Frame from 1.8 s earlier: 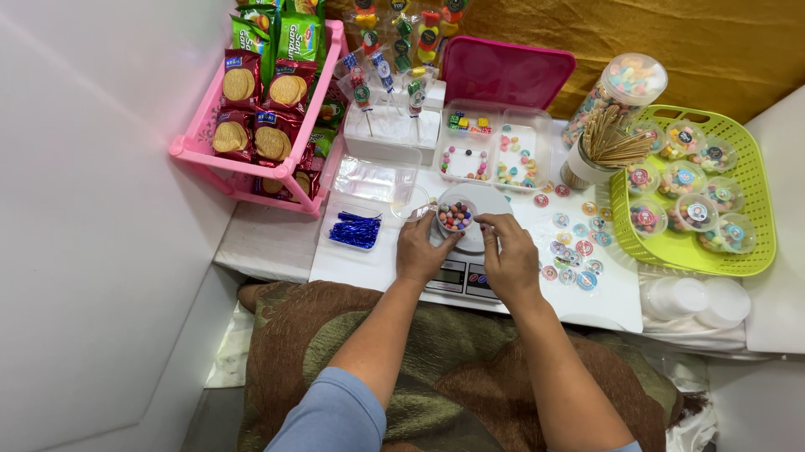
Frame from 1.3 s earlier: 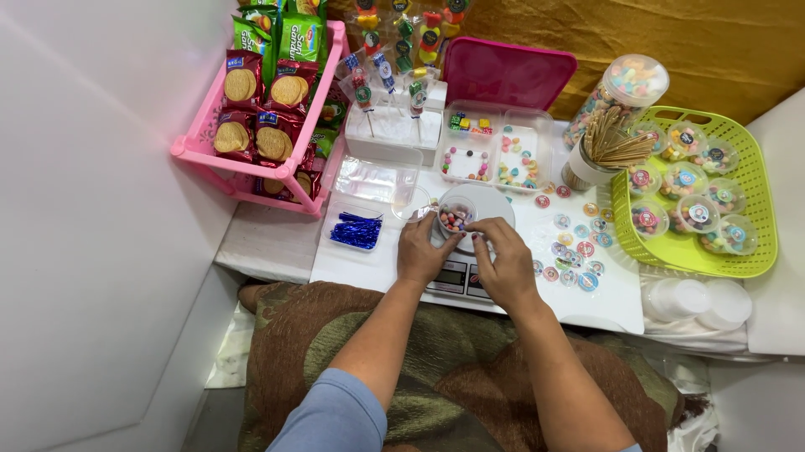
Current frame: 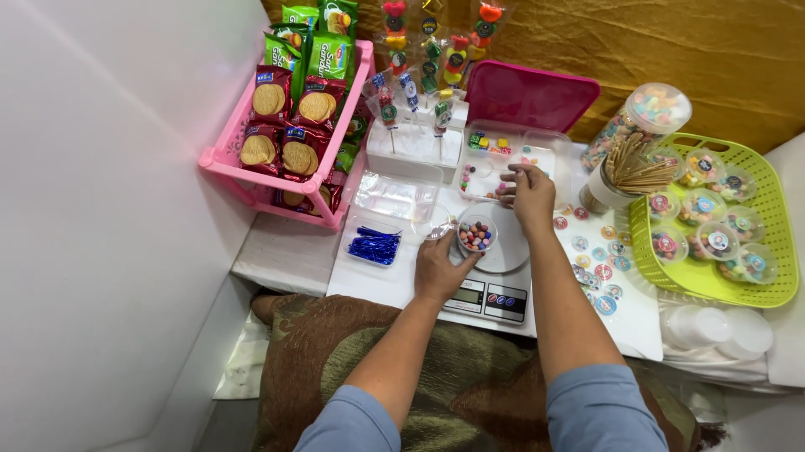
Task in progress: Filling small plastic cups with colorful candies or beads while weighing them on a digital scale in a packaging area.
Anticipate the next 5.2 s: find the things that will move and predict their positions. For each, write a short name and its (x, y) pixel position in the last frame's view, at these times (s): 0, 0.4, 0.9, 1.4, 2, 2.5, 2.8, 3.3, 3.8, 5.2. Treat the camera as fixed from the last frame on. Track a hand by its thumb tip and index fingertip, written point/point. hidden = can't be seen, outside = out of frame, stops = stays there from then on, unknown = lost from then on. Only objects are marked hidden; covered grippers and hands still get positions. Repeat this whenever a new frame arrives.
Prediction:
small clear plastic spoon: (502, 175) (496, 186) (495, 191) (490, 186) (509, 193) (496, 197) (495, 194) (542, 208) (489, 250) (493, 249)
right hand: (523, 172)/(511, 167) (521, 179)/(509, 177) (523, 188)/(512, 184) (520, 184)/(510, 180) (541, 187)/(527, 183) (524, 185)/(511, 184) (530, 187)/(516, 185) (563, 206)/(546, 203) (508, 256)/(493, 254) (510, 246)/(498, 251)

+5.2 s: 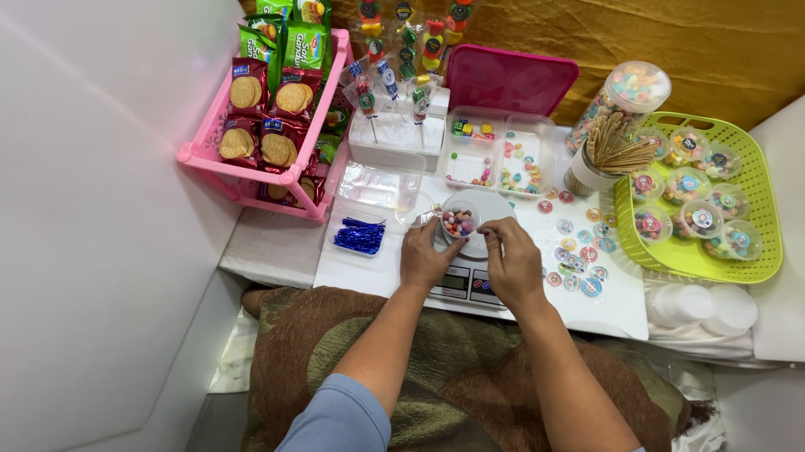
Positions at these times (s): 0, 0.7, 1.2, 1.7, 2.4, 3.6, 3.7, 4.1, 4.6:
small clear plastic spoon: (473, 230) (472, 230) (465, 232) (466, 233) (467, 232) (501, 160) (486, 156) (474, 161) (478, 172)
right hand: (489, 226)/(478, 231) (488, 229)/(476, 233) (472, 235)/(466, 239) (471, 234)/(467, 239) (475, 233)/(470, 237) (515, 160)/(504, 155) (500, 154)/(490, 150) (494, 153)/(482, 153) (512, 165)/(500, 165)

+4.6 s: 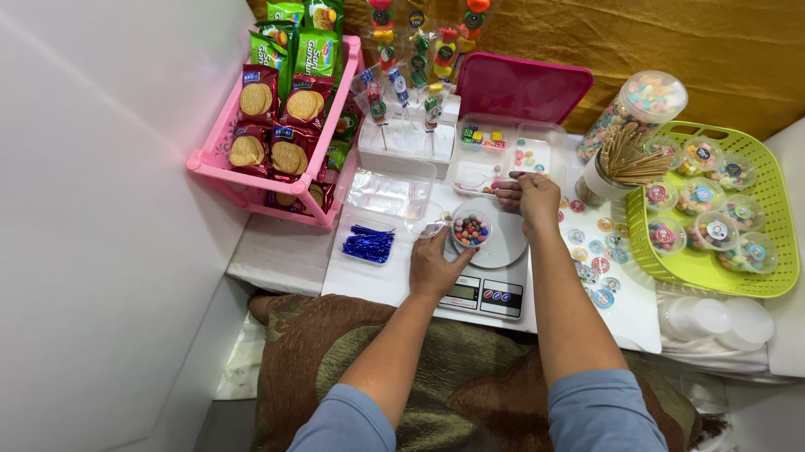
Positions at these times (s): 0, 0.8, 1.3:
right hand: (525, 176)/(513, 176) (501, 161)/(501, 168) (521, 173)/(507, 173)

